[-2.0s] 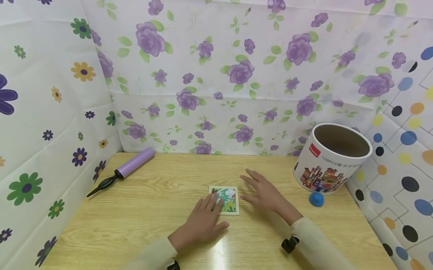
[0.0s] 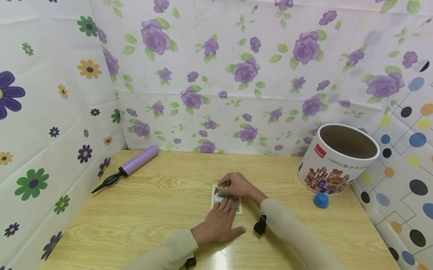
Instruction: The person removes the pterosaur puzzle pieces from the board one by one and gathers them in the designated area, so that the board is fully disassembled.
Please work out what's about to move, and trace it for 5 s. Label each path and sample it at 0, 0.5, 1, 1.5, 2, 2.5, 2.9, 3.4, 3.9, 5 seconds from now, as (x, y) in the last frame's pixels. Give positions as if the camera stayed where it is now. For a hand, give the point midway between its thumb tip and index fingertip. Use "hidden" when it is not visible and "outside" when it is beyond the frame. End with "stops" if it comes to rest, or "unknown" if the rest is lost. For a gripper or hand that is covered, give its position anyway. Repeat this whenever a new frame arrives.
white puzzle piece with dark green corner: (218, 191) (217, 191) (218, 191) (219, 189) (219, 190) (218, 190) (218, 190) (228, 184) (245, 185) (248, 189)
right hand: (215, 188) (215, 189) (215, 190) (215, 189) (215, 188) (216, 187) (215, 186) (226, 178) (242, 178) (244, 181)

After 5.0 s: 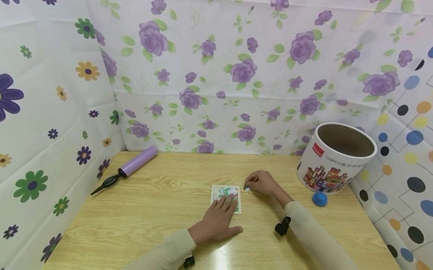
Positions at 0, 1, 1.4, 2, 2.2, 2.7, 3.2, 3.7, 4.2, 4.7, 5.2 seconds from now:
white and teal puzzle piece: (225, 191) (225, 191) (224, 192) (224, 191) (225, 191) (226, 191) (231, 186) (247, 185) (257, 186) stops
right hand: (243, 181) (223, 184) (218, 188) (217, 190) (217, 189) (221, 186) (229, 181) (244, 180) (254, 181) stops

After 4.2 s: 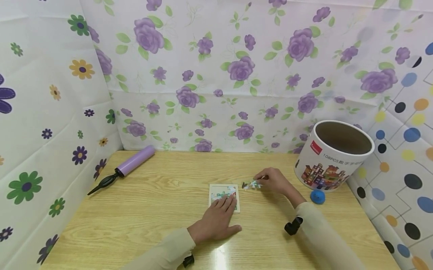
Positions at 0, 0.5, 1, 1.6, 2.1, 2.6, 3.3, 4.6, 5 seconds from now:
white puzzle piece with red spot: (232, 191) (232, 191) (232, 191) (232, 191) (232, 191) (232, 190) (232, 188) (267, 184) (268, 186)
right hand: (252, 179) (252, 181) (251, 179) (237, 179) (229, 184) (228, 187) (231, 184) (264, 178) (265, 180)

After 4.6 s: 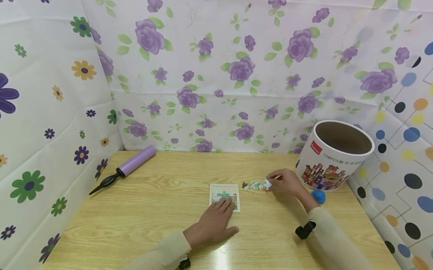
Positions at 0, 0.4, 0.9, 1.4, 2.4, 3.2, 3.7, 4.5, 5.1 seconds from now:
pale blue puzzle piece: (215, 198) (215, 198) (215, 198) (215, 198) (215, 198) (215, 198) (216, 197) (216, 196) (222, 192)
right hand: (264, 178) (265, 180) (264, 181) (262, 179) (229, 181) (213, 189) (211, 192) (211, 192) (218, 185)

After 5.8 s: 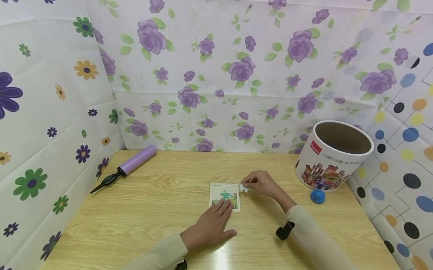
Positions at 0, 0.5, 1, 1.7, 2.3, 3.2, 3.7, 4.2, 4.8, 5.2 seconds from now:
pale blue puzzle piece: (244, 187) (247, 194) stops
right hand: (239, 183) (242, 190) (242, 191) (238, 187) (226, 187) (222, 191) stops

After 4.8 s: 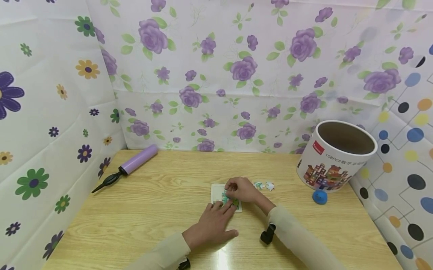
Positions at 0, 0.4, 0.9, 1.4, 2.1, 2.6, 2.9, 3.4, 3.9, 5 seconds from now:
teal puzzle piece: (226, 197) (226, 197) (226, 197) (226, 196) (242, 190) (257, 192) (260, 195) (261, 197) (261, 197) hidden
right hand: (223, 190) (222, 190) (222, 190) (223, 188) (240, 182) (254, 184) (257, 187) (256, 189) (256, 188) (236, 190)

